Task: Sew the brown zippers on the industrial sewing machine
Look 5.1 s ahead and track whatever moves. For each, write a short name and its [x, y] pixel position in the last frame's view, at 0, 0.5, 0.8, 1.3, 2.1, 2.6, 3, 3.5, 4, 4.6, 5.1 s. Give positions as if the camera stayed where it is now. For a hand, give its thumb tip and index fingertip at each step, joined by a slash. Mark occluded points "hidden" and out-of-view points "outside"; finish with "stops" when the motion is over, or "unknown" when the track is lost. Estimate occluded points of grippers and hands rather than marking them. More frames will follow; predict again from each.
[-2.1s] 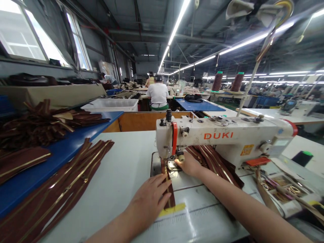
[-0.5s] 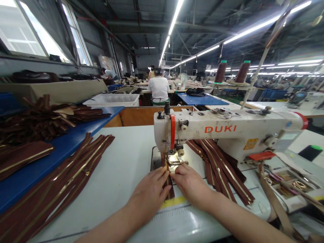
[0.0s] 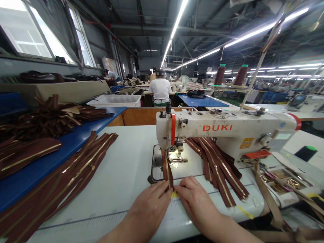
brown zipper with gold teeth: [167, 167] [167, 169] [167, 168] [167, 166] [166, 164] [166, 162] [166, 157] [165, 154] [165, 153] [165, 153] [155, 148]
left hand: [167, 199]/[174, 191] [166, 201]/[175, 195] [162, 198]/[175, 194] [167, 198]/[177, 193] [166, 198]/[175, 191] [166, 194]/[175, 188] [166, 178]/[173, 174] [166, 176]/[169, 166] [165, 168]/[167, 163] [164, 163]/[168, 160] [158, 155]/[165, 156]
right hand: [178, 194]/[174, 197] [177, 195]/[173, 197] [178, 199]/[173, 196] [182, 195]/[174, 198] [171, 179]/[172, 179] [171, 176]/[172, 177] [170, 167]/[171, 169] [170, 166]/[170, 168] [170, 166]/[170, 167] stops

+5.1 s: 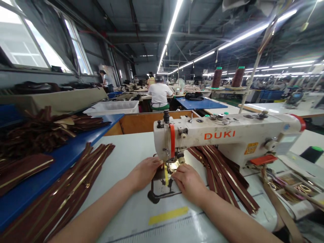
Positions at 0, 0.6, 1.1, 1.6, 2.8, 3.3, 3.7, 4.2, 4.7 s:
brown zipper with gold teeth: [156, 159] [148, 168] [128, 222] [129, 216] [121, 215] [119, 217] [119, 218] [135, 240] [165, 228]
left hand: [159, 166]/[166, 167] [142, 198]/[156, 188] [169, 226]/[169, 224] [98, 237]/[99, 236] [162, 191]/[168, 195] [158, 193]/[165, 195] [157, 197]/[168, 194] [164, 201]/[170, 202] unknown
right hand: [175, 177]/[173, 180] [169, 207]/[164, 212] unknown

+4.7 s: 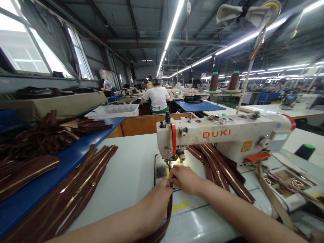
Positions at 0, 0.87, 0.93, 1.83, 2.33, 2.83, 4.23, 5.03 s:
brown zipper with gold teeth: [167, 221] [167, 227] [166, 228] [176, 233] [175, 229] [174, 220] [174, 202] [174, 201]

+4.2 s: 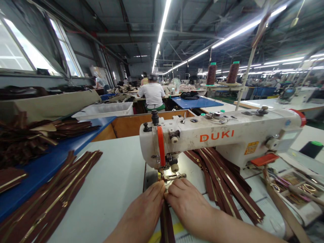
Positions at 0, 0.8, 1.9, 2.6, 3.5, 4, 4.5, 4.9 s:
brown zipper with gold teeth: [167, 224] [167, 223] [167, 232] [167, 232] [166, 224] [167, 228] [169, 235] [169, 239]
left hand: [158, 198]/[168, 190] [159, 195]/[167, 185] [161, 197]/[168, 194] outside outside outside [164, 229]/[176, 223] [164, 231]/[174, 229]
right hand: [169, 206]/[168, 204] [169, 201]/[168, 200] [169, 200]/[167, 197] [181, 239]/[171, 240] [175, 237]/[171, 231] [177, 242]/[172, 237] [183, 235]/[177, 230] [178, 241]/[176, 237]

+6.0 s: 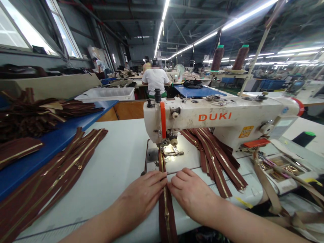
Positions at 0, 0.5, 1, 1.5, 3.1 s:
brown zipper with gold teeth: [166, 193] [165, 190] [164, 188] [162, 187] hidden
left hand: [160, 188]/[170, 182] [160, 180]/[168, 174] [160, 170]/[165, 162] [163, 171]/[164, 162] unknown
right hand: [173, 194]/[172, 194] [171, 183]/[171, 183] [169, 165]/[167, 164] [169, 163]/[166, 161] [230, 165]/[226, 162]

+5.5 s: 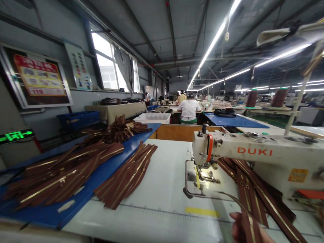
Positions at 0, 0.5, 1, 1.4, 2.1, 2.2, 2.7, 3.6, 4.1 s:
brown zipper with gold teeth: hidden hidden [187, 196] [194, 189] [198, 189] [198, 190] [198, 190] [198, 185] [198, 187]

